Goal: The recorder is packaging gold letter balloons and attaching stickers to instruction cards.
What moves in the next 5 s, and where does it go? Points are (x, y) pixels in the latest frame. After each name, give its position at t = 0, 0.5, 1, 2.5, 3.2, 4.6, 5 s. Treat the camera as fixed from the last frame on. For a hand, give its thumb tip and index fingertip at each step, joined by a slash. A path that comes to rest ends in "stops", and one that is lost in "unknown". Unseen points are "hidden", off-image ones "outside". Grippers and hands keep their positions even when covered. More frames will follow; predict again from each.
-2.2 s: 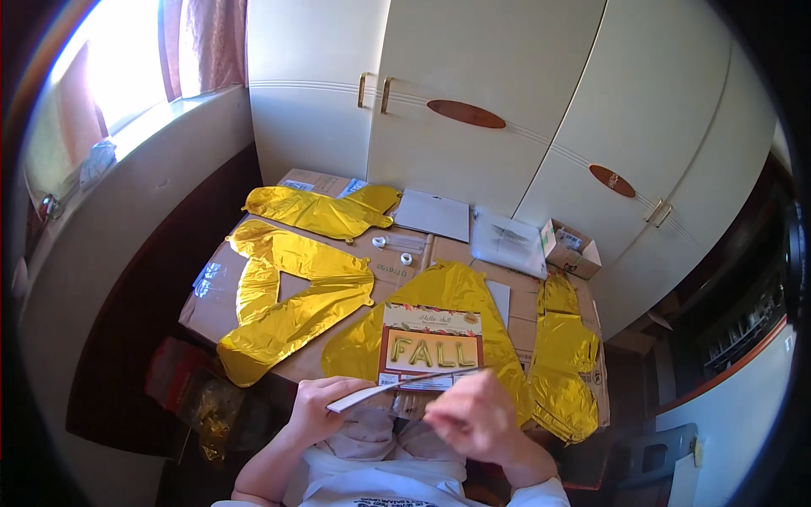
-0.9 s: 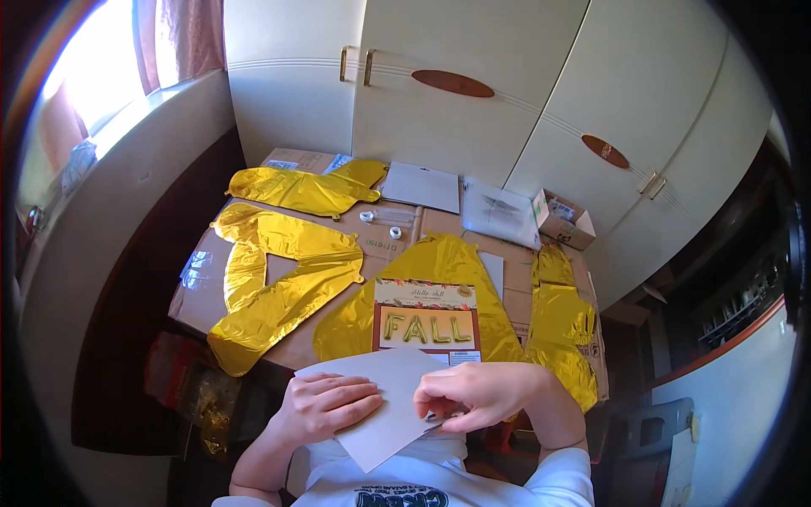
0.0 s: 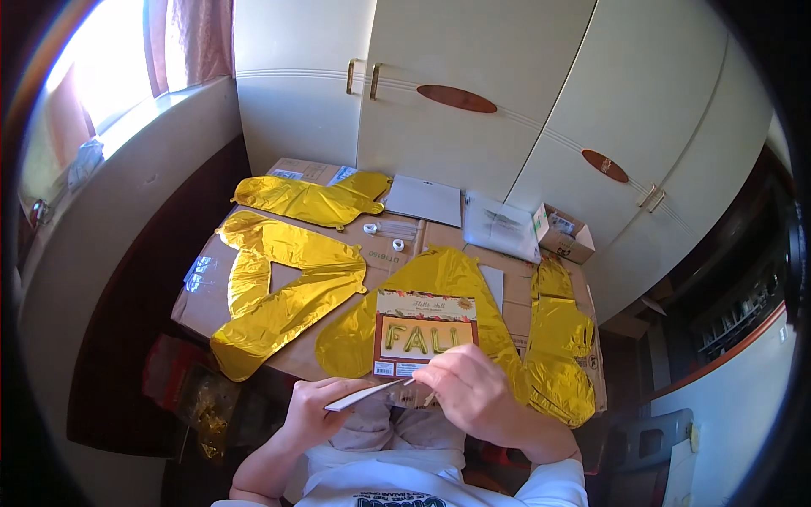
FALL instruction card: (395, 388) (402, 395) (404, 391) (398, 418) (263, 427) (316, 452) (323, 455)
left hand: (357, 403)/(367, 384) (367, 402)/(370, 389) (359, 400)/(362, 387) (359, 425)/(364, 413) (218, 428)/(210, 406) (303, 440)/(301, 433) (301, 448)/(303, 439)
right hand: (424, 386)/(423, 373) (433, 374)/(431, 373) (513, 309)/(509, 309) (431, 400)/(431, 405) (360, 421)/(366, 430) (344, 424)/(339, 415) (347, 429)/(337, 425)

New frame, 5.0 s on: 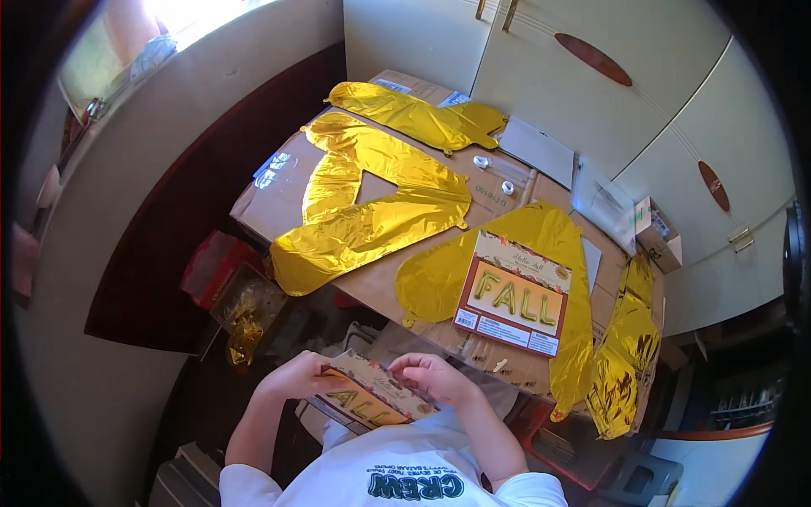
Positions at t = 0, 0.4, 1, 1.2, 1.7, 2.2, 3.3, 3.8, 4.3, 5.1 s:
FALL instruction card: (365, 397) (362, 400) (360, 393) (352, 398) (338, 412) (379, 385) (424, 403) (419, 402) (383, 370) (522, 172)
left hand: (344, 384)/(348, 373) (341, 386)/(346, 376) (335, 382)/(340, 371) (325, 389)/(331, 376) (308, 406)/(314, 398) (357, 373)/(365, 364) (404, 407)/(415, 407) (402, 409)/(414, 409) (333, 368)/(338, 360) (502, 151)/(507, 152)
right hand: (401, 374)/(391, 367) (393, 379)/(384, 372) (377, 371)/(368, 371) (382, 368)/(371, 371) (293, 306)/(299, 309) (427, 361)/(427, 350) (485, 439)/(482, 426) (480, 426)/(484, 422) (515, 425)/(518, 418) (522, 232)/(525, 224)

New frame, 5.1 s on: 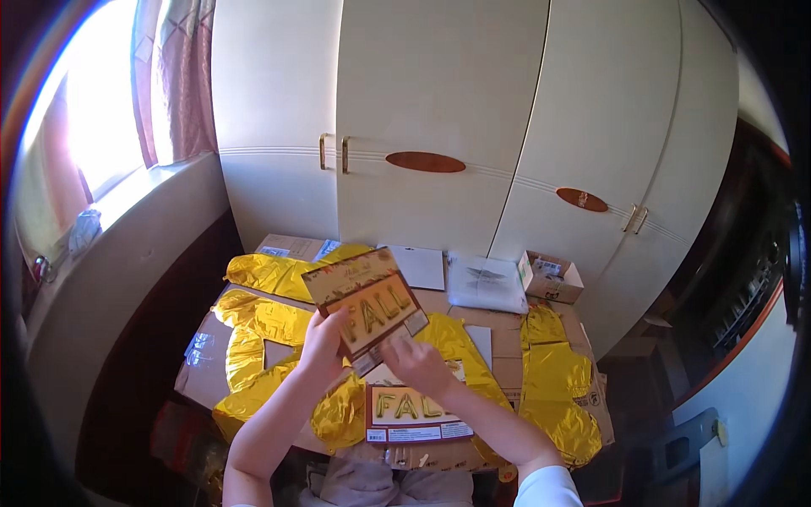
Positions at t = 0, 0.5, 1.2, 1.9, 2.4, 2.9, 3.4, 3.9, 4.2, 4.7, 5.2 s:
FALL instruction card: (367, 311) (421, 261) (407, 266) stops
left hand: (344, 303)/(353, 298) (289, 398)/(296, 390) (301, 439)/(311, 428) (356, 399)/(366, 390) (359, 400)/(369, 389) (359, 402)/(365, 390) (361, 402)/(367, 389) (361, 402)/(363, 386) (383, 395)/(386, 380) (369, 408)/(374, 395) (380, 415)/(383, 407)
right hand: (394, 353)/(393, 346) (427, 268)/(429, 267) (440, 287)/(439, 289) (466, 379)/(466, 368) (471, 375)/(471, 362) (470, 375)/(470, 364) (472, 375)/(470, 365) (473, 376)/(471, 364) (473, 378)/(472, 366) (453, 401)/(450, 392) (462, 410)/(474, 399)

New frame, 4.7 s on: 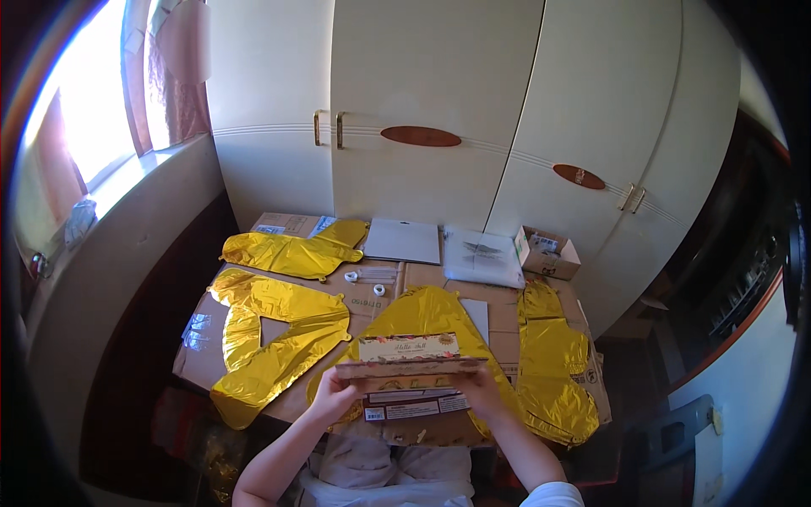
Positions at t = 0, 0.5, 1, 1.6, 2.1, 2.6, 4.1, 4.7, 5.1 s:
left hand: (365, 383)/(371, 370) (376, 390)/(380, 382) (377, 392)/(382, 384) (379, 389)/(383, 381) stops
right hand: (450, 375)/(447, 366) (458, 383)/(470, 371) (408, 374)/(404, 369) (414, 375)/(413, 363) (416, 366)/(415, 361) (417, 365)/(418, 359) (450, 345)/(452, 346) (399, 371)/(384, 357) (386, 374)/(376, 369)

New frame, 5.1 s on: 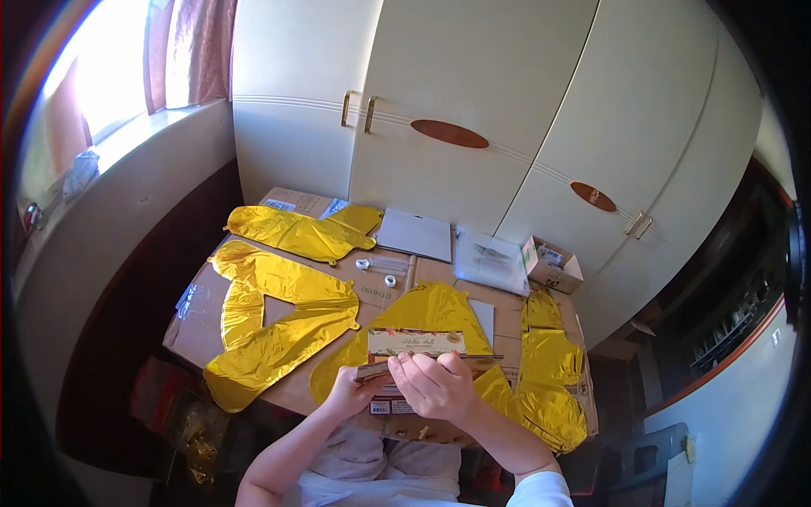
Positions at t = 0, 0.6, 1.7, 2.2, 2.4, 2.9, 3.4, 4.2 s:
FALL instruction card: (421, 365) (412, 361) (420, 380) (352, 362) (328, 365) (326, 410) (348, 428) (369, 457)
left hand: (386, 377)/(393, 369) (383, 385)/(390, 364) (386, 402)/(389, 380) (320, 377)/(317, 365) (296, 378)/(292, 363) (295, 421)/(291, 403) (324, 431)/(326, 420) (331, 448)/(334, 437)
right hand: (406, 369)/(398, 363) (417, 380)/(414, 375) (429, 396)/(428, 395) (360, 464)/(357, 458) (310, 482)/(302, 476) (342, 433)/(337, 415) (372, 404)/(368, 396) (390, 444)/(377, 442)

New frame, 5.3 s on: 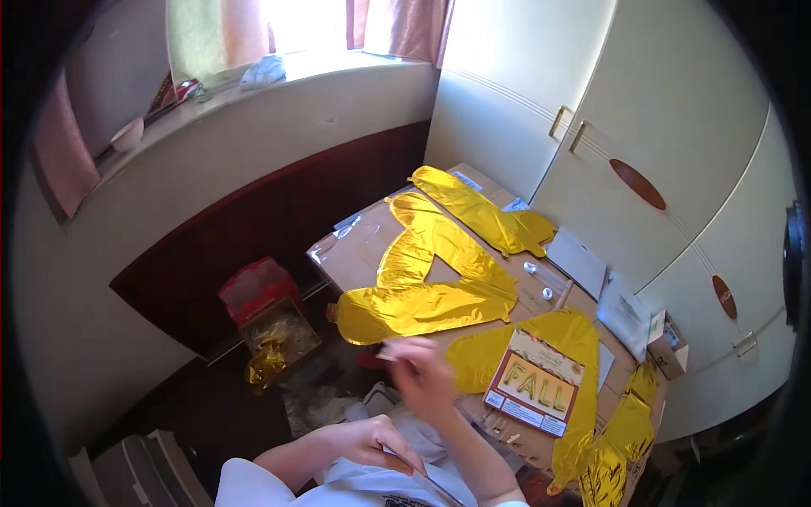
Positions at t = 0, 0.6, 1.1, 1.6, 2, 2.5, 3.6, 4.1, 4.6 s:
FALL instruction card: (428, 479) (467, 362) (532, 334) (589, 256) stops
left hand: (404, 471)/(422, 466) (420, 361)/(426, 345) (495, 316)/(512, 316) (444, 350)/(461, 342) (388, 339)/(404, 338) (449, 369)/(465, 357) (495, 359)/(502, 351) (498, 362)/(506, 353) (504, 359)/(510, 348)
right hand: (393, 358)/(395, 346) (532, 390)/(546, 355) (534, 384)/(533, 375) (587, 273)/(589, 274) (580, 266)/(580, 270) (586, 331)/(586, 325) (586, 385)/(585, 375) stops

